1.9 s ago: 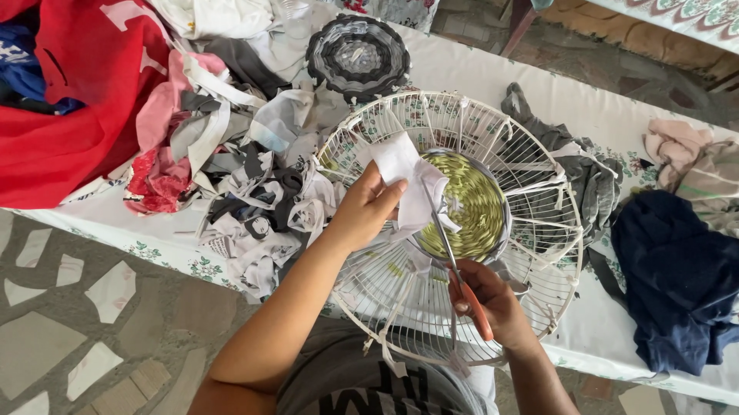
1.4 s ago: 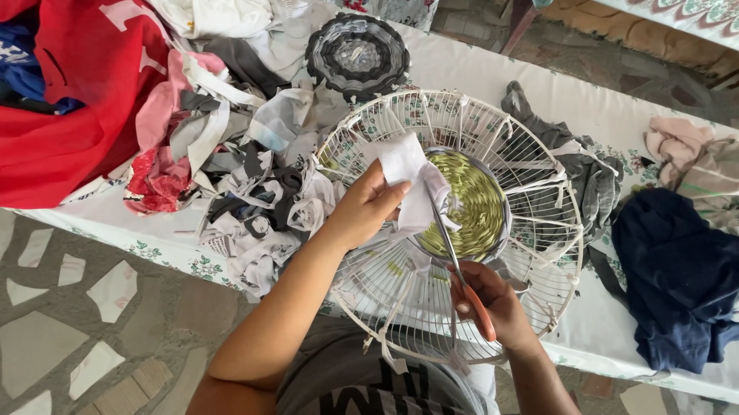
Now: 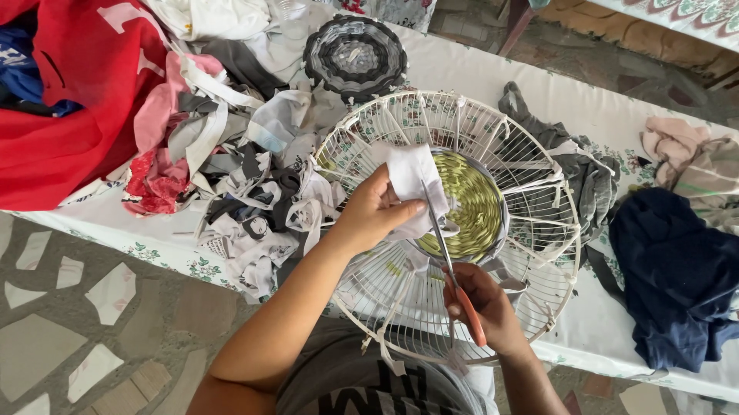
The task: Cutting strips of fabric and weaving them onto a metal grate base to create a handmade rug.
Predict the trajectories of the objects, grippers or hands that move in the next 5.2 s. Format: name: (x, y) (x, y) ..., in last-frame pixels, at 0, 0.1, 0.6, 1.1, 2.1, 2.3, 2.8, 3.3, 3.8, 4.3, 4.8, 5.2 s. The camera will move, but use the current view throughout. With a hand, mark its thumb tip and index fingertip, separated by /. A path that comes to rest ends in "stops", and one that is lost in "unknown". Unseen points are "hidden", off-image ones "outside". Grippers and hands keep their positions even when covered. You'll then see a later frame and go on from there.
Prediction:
white fabric strip: (416, 188) (416, 188) (424, 189) (430, 195) (433, 197) (429, 193) (434, 197) (438, 200) (421, 213) (423, 206) (425, 200) (424, 195)
left hand: (418, 212)/(419, 178) (419, 213)/(419, 180) (425, 217)/(426, 184) (425, 228)/(429, 199) (426, 204)/(428, 186) (425, 206)/(423, 179) (430, 216)/(425, 191) (428, 214)/(426, 165) (400, 169)/(406, 194) (425, 218)/(422, 184) (429, 218)/(424, 175) (428, 218)/(423, 168)

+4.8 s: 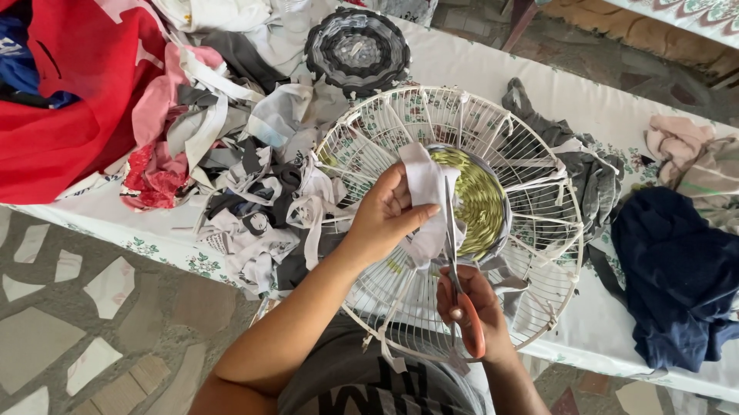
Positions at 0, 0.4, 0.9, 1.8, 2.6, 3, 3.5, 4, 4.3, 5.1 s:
white fabric strip: (428, 198) (428, 194) (429, 194) (432, 210) (435, 205) (431, 210) (433, 201) (436, 214) (433, 216) (430, 225)
left hand: (432, 216)/(428, 173) (431, 216)/(427, 165) (434, 221)/(431, 173) (428, 202)/(424, 193) (428, 205)/(429, 172) (432, 208)/(430, 179) (434, 211)/(432, 183) (429, 201)/(431, 185) (432, 199)/(434, 185) (433, 203)/(433, 199)

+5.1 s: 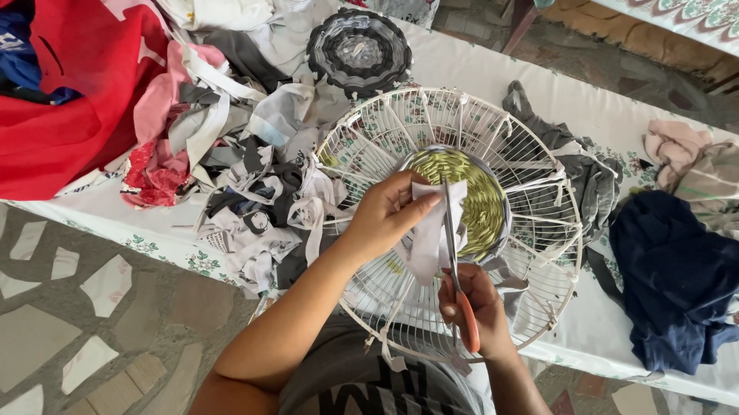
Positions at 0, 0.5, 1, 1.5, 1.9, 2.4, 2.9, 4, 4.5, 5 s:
orange-handled scissors: (454, 270) (454, 269) (452, 267) (453, 265) (457, 262) (457, 255) (462, 249) (479, 206) stops
white fabric strip: (432, 225) (432, 228) (432, 241) (434, 242) (436, 248) (436, 243) (443, 246) (475, 241) (471, 215) (470, 237)
left hand: (435, 203)/(435, 199) (436, 202)/(439, 192) (438, 215)/(441, 218) (440, 220)/(442, 221) (444, 226)/(446, 230) (442, 225)/(454, 217) (445, 235)/(455, 228) (432, 255)/(431, 257) (376, 211)/(376, 203) (385, 241)/(401, 209)
right hand: (441, 311)/(445, 272) (442, 308)/(444, 272) (445, 310)/(442, 270) (445, 309)/(440, 270) (452, 304)/(447, 270) (456, 299)/(442, 271) (459, 288)/(453, 268) (540, 223)/(538, 225) (601, 227)/(581, 228) (566, 226)/(549, 218)

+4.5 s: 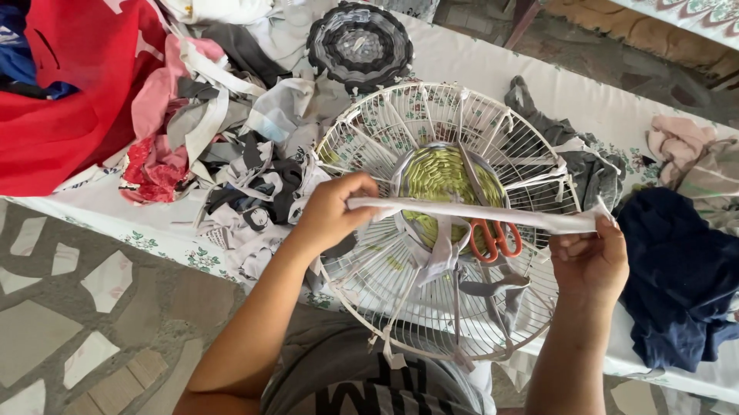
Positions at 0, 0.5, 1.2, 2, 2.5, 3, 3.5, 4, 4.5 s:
white fabric strip: (473, 212) (472, 234) (469, 241) (441, 266) (451, 261) (460, 238) (437, 249) (459, 249) (467, 256)
left hand: (378, 208)/(378, 200) (387, 238)/(403, 207) (454, 248)/(456, 238) (438, 252)/(435, 254) (420, 251)/(423, 257) (390, 234)/(370, 244) (432, 251)/(444, 209) (427, 242)/(435, 236) (422, 262)/(437, 257)
right hand: (604, 225)/(585, 226) (569, 224)/(551, 215) (520, 240)/(538, 204) (459, 285)/(458, 272) (500, 266)/(502, 252) (539, 244)/(547, 241) (460, 255)/(458, 244) (493, 256)/(487, 246) (505, 230)/(512, 259)

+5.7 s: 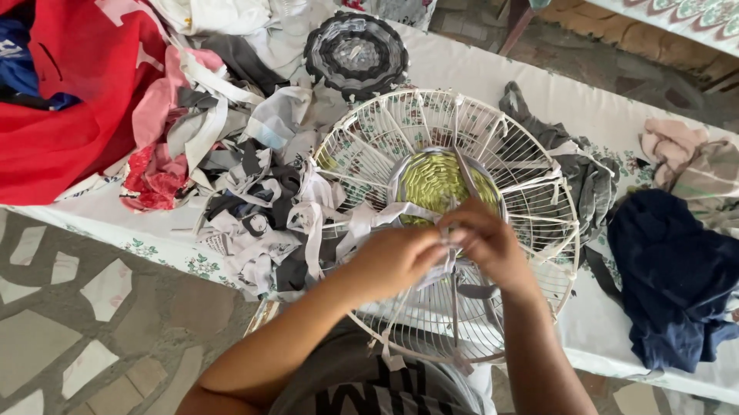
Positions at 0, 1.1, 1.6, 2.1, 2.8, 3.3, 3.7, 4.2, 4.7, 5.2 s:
white fabric strip: (448, 237) (460, 230) (464, 247) (447, 256) (503, 261) (487, 243) (481, 257) (483, 242) (481, 243) (454, 231)
left hand: (436, 247)/(433, 253) (449, 249)/(442, 275) (440, 276)/(433, 303) (441, 270)/(444, 279) (463, 267)/(460, 285) (465, 259)/(463, 273) (467, 292)/(457, 301) (458, 236)/(449, 259) (464, 257)/(453, 284) (452, 216)/(449, 244)
right hand: (452, 239)/(439, 226) (484, 204)/(459, 214) (544, 180)/(523, 194) (515, 206)/(497, 233) (565, 198)/(520, 177) (531, 216)/(504, 223) (549, 182)/(543, 213) (504, 266)/(460, 205) (571, 174)/(559, 212) (492, 195)/(440, 191)

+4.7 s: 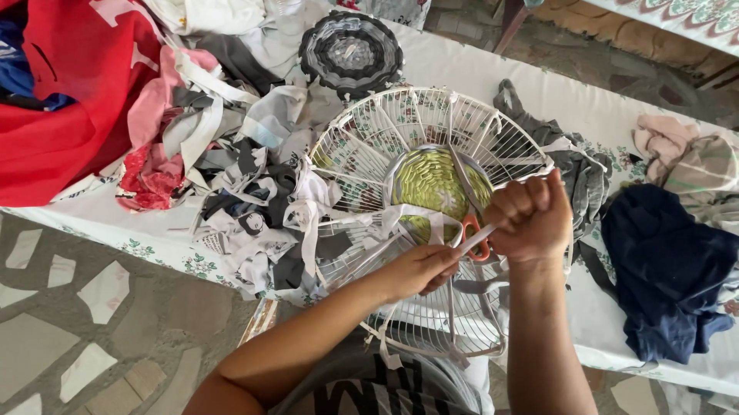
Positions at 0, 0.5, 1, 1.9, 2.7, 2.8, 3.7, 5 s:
white fabric strip: (473, 240) (447, 228) (462, 221) (471, 231) (478, 250) (469, 252) (453, 230) (412, 210)
left hand: (457, 253)/(446, 280) (445, 213)/(442, 241) (455, 246)/(463, 254) (438, 283)/(429, 282) (452, 288)/(436, 302) (440, 281)/(430, 285) (430, 213)/(423, 225) (406, 208)/(409, 205)
right hand: (561, 170)/(549, 207) (483, 192)/(433, 189) (502, 177)/(480, 177) (532, 169)/(521, 183) (551, 168)/(549, 198) (537, 172)/(535, 199) (442, 236)/(440, 247) (470, 265)/(465, 249)

